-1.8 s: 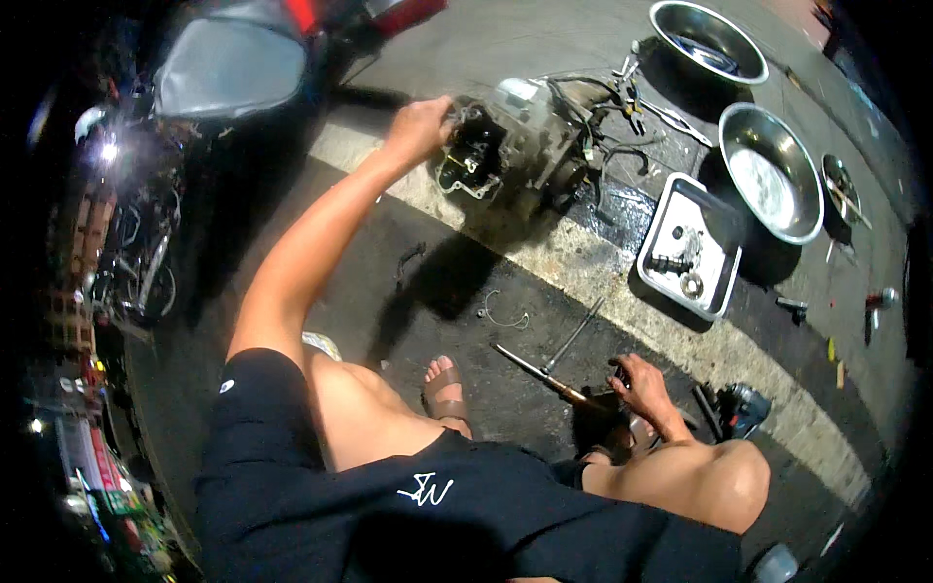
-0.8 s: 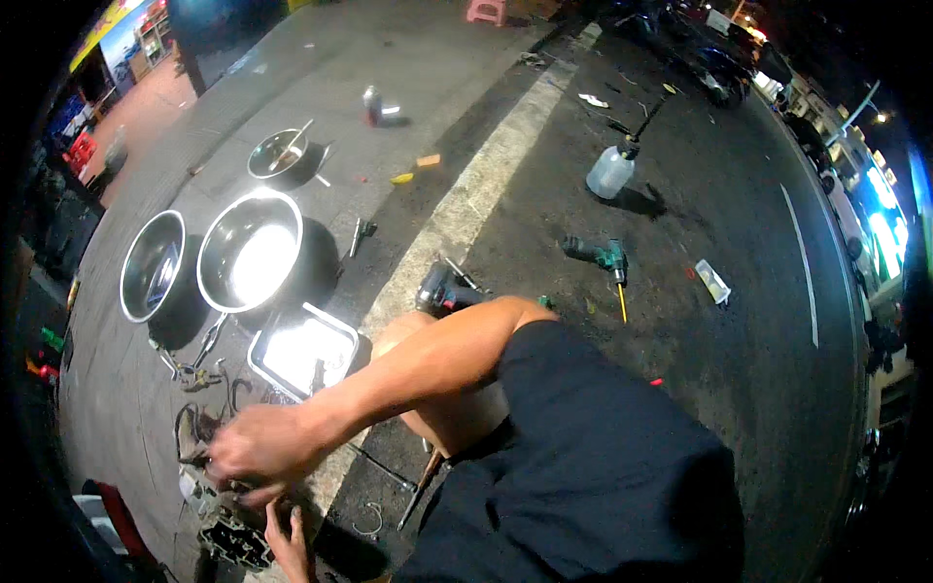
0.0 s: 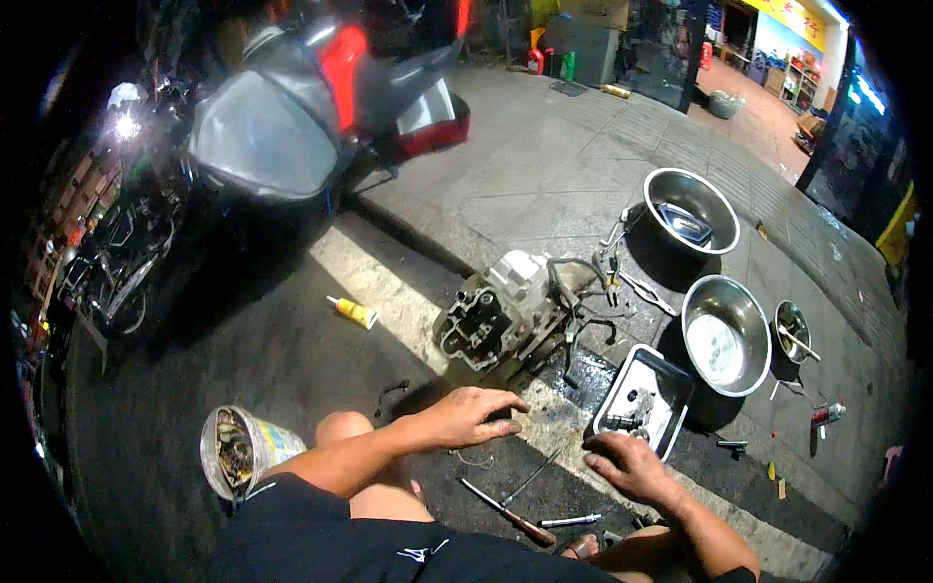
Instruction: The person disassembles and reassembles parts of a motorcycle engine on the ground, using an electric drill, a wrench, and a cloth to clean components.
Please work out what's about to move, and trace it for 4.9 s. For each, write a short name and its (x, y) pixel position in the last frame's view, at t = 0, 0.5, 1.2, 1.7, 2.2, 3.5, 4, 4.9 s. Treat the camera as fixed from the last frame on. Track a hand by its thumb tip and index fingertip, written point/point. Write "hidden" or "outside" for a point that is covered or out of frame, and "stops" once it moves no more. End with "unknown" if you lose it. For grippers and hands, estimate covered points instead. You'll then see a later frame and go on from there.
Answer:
left hand: (518, 434)/(525, 411) (516, 463)/(518, 451) (613, 549)/(596, 545) (300, 498)/(301, 509) outside unknown
right hand: (593, 466)/(591, 451) (568, 483)/(576, 469) unknown

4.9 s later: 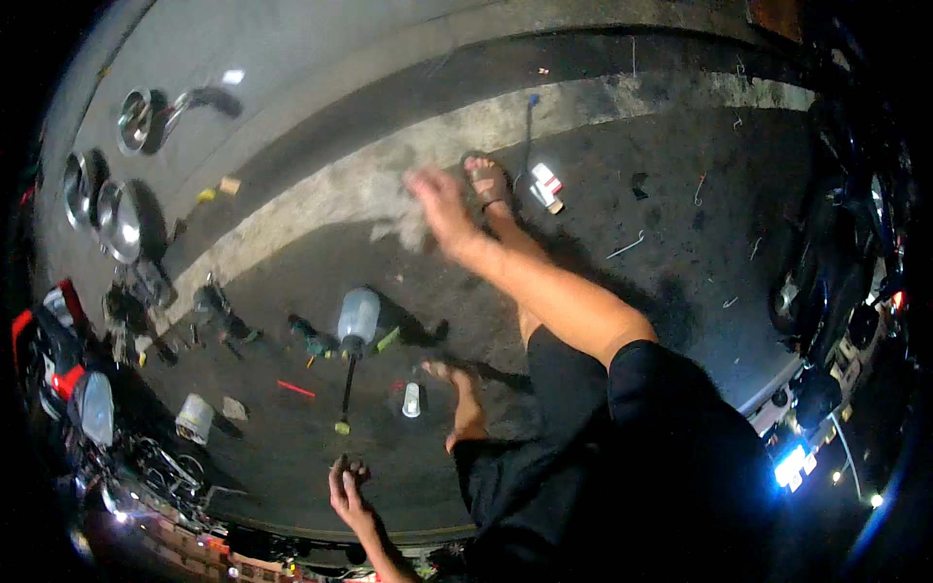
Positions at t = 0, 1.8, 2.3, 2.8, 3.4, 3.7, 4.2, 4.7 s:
grey cleaning cloth: (394, 208) (193, 500) (161, 466) (148, 429) (156, 397) (157, 376) (153, 367) (145, 374)
left hand: (344, 474)/(342, 460) (194, 493)/(190, 485) (162, 459)/(162, 453) (151, 427)/(153, 418) (159, 400)/(160, 392) (156, 383)/(154, 373) (150, 362)/(152, 356) (146, 375)/(147, 367)
right hand: (407, 179)/(406, 192) (176, 475)/(187, 480) (154, 446)/(162, 449) (151, 432)/(156, 421) (164, 400)/(161, 393) (157, 366)/(162, 369) (157, 368)/(154, 364) (151, 386)/(147, 374)

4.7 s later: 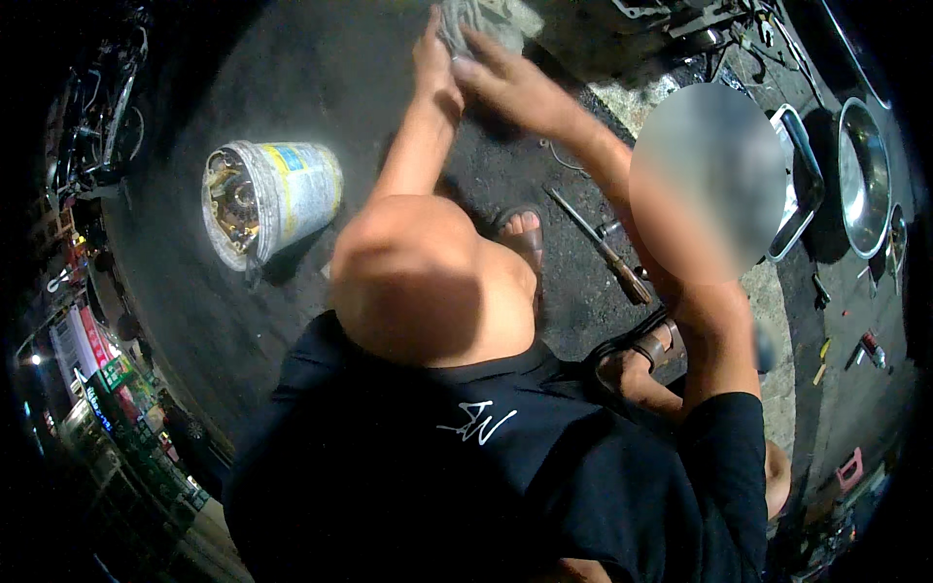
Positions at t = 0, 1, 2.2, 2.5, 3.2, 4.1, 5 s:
grey cleaning cloth: (478, 25) (457, 124) (432, 145) stops
long thin socket wrench: (645, 208) (645, 208) (645, 208) (648, 202) (641, 256) stops
thin dark metal bar: hidden hidden (737, 334) (749, 369) (774, 358) (771, 379) (783, 363)
left hand: (430, 14)/(460, 20) (449, 104)/(433, 97) (605, 196)/(597, 176) (611, 212)/(611, 192) (672, 204)/(671, 186) (719, 219)/(722, 200) (789, 63)/(795, 38)
right hand: (456, 69)/(469, 32) (570, 135)/(576, 125) (712, 326)/(717, 323) (725, 357)/(727, 355) (765, 345)/(759, 351) (773, 373)/(765, 369) (804, 310)/(807, 310)

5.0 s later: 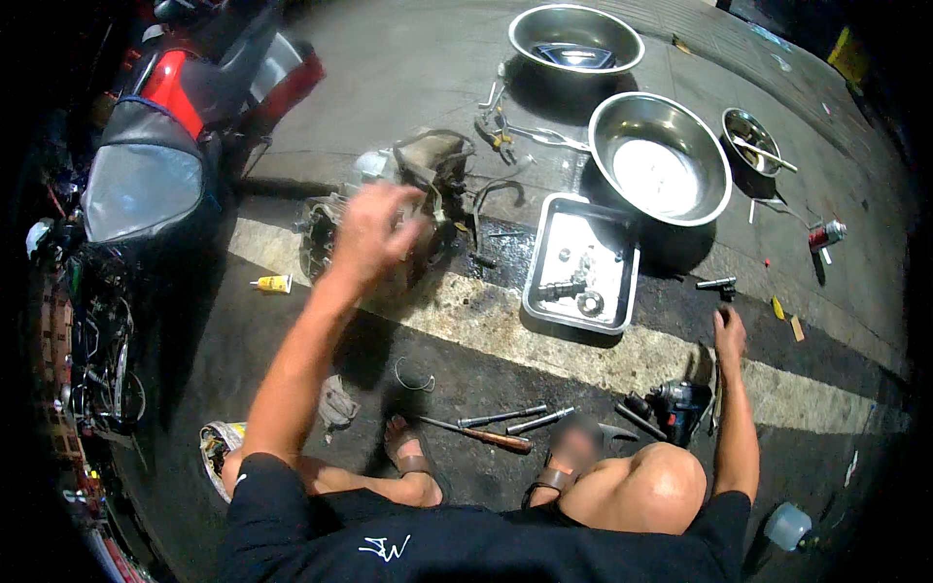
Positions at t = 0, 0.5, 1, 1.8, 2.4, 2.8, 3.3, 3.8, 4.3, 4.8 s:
motorcycle engine: (401, 204) (401, 204) (401, 204) (401, 204) (401, 204) (378, 218) (396, 220) (368, 227) (361, 220) (369, 220)
silver wrench: (503, 99) (503, 99) (502, 103) (501, 108) (495, 174) (413, 252) (409, 257) (408, 249) (395, 244) (400, 234)
left hand: (414, 227)/(408, 201) (351, 206)/(340, 183) (352, 218)/(343, 186) (350, 215)/(341, 185) (343, 207)/(338, 185) (353, 195)/(348, 173) (389, 184)/(387, 176) (328, 157)/(348, 144) (313, 250)/(282, 202) (340, 269)/(318, 231)
right hand: (711, 313)/(717, 308) (518, 142)/(521, 139) (486, 122)/(485, 110) (500, 129)/(506, 125) (490, 172)/(492, 177) (417, 263)/(419, 273) (428, 264)/(432, 276) (424, 254)/(430, 267) (410, 247)/(416, 258) (412, 238)/(424, 238)

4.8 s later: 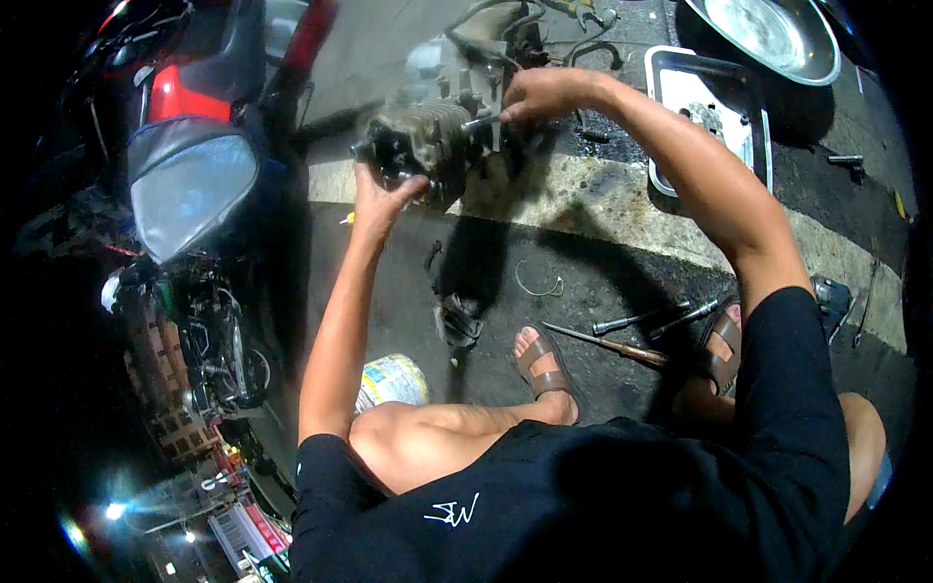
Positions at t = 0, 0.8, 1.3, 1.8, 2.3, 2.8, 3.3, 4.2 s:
silver wrench: (485, 121) (490, 130) (502, 126) (511, 124) (514, 133) (473, 136) stops
left hand: (424, 180)/(386, 146) (422, 179)/(376, 148) (485, 210)/(497, 197) (486, 122)/(491, 112) (476, 121)/(484, 112) (469, 138)/(481, 123) (337, 183)/(344, 173) (368, 156)/(363, 143)
right hand: (502, 121)/(516, 119) (508, 131)/(522, 127) (516, 106)/(534, 100) outside (603, 26)/(621, 26) (496, 136)/(504, 151) (479, 160)/(493, 170) (483, 152)/(498, 156)

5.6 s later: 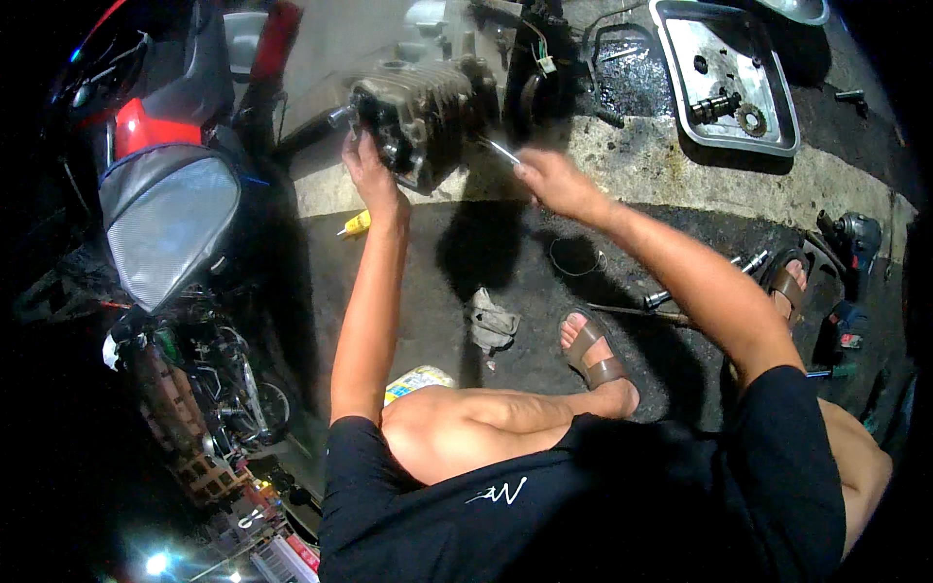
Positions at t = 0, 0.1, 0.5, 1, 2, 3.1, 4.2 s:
motorcycle engine: (445, 85) (447, 85) (442, 86) (442, 79) (450, 79) (477, 70) (449, 89)
silver wrench: (504, 153) (499, 144) (493, 131) (496, 123) (499, 123) (525, 130) (504, 135)
left hand: (363, 136)/(361, 127) (364, 132)/(363, 126) (355, 143)/(363, 125) (365, 140)/(362, 124) (382, 174)/(424, 146) (441, 162)/(461, 126) (434, 161)/(459, 136)
right hand: (516, 169)/(513, 167) (513, 156)/(514, 152) (510, 128)/(508, 125) (515, 120)/(518, 109) (515, 115)/(538, 107) (525, 98)/(568, 94) (514, 148)/(519, 139)

